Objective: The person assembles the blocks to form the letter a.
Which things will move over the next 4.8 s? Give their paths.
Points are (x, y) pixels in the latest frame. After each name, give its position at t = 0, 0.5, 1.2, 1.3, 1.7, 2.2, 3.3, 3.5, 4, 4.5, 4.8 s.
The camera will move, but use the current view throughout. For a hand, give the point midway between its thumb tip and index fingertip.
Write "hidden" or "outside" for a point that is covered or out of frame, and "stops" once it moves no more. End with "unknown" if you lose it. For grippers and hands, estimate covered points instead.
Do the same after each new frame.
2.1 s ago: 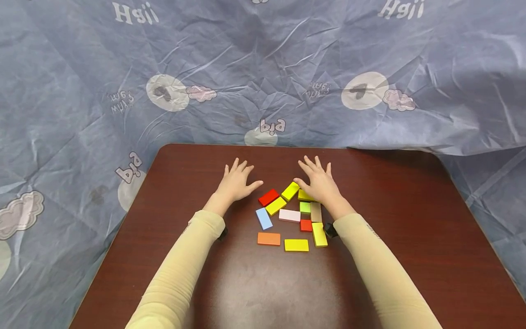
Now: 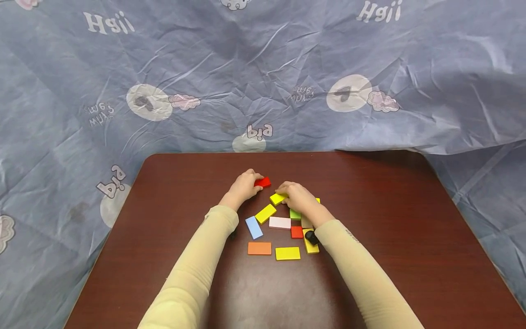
short thick yellow block: (279, 197) (281, 190) (279, 181) stops
right hand: (285, 196) (287, 189) (286, 182) (286, 182) (285, 182) (288, 176) (314, 206) (312, 205) (307, 198) (301, 197) (301, 197)

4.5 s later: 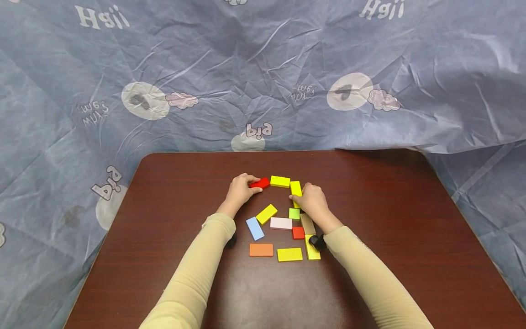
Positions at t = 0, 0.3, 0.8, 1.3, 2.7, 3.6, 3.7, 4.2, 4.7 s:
flat yellow block: (266, 214) (266, 214) (266, 214) (266, 214) (272, 207) (283, 206) stops
left hand: (267, 185) (267, 185) (267, 185) (267, 184) (279, 209) (289, 207) (290, 207) (291, 209) (269, 202)

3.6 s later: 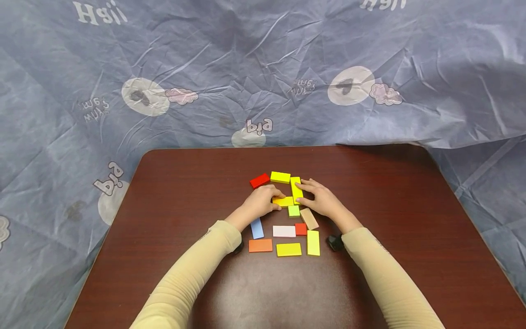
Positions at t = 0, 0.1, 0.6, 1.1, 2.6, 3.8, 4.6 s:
light blue block: (256, 228) (256, 228) (256, 228) (256, 228) (262, 204) stops
left hand: (289, 203) (289, 203) (290, 205) (268, 198) (269, 205) stops

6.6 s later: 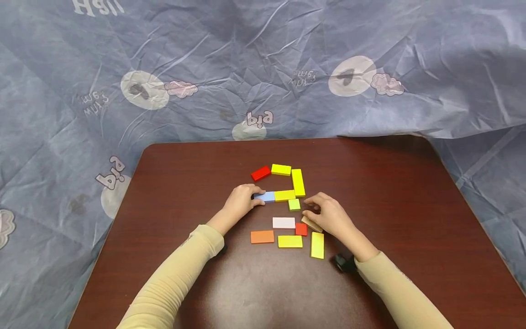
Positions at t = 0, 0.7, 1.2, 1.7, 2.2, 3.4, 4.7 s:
tan wooden block: (311, 224) (311, 224) (311, 224) (311, 224) (311, 220) (304, 216) (304, 216)
light green square block: (294, 205) (305, 202) stops
right hand: (310, 210) (312, 205) (311, 205) (316, 210) (320, 225) (313, 218) (306, 199)

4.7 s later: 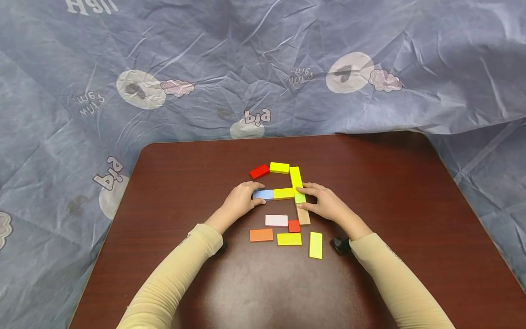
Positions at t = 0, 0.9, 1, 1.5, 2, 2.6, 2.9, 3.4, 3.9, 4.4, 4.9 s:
pale pink block: (276, 220) (270, 222) (268, 220) (265, 218) (246, 211) stops
left hand: (271, 196) (275, 219) (270, 215) (270, 213) (253, 212) (252, 207) (252, 207) (261, 226) (264, 239) (264, 233) (262, 232)

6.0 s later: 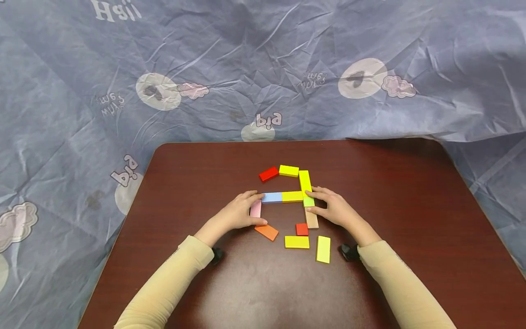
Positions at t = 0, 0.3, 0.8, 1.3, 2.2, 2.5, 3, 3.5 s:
right hand: (313, 201) (313, 201) (318, 203) (332, 247) (320, 231) (309, 229) (310, 229) (306, 225)

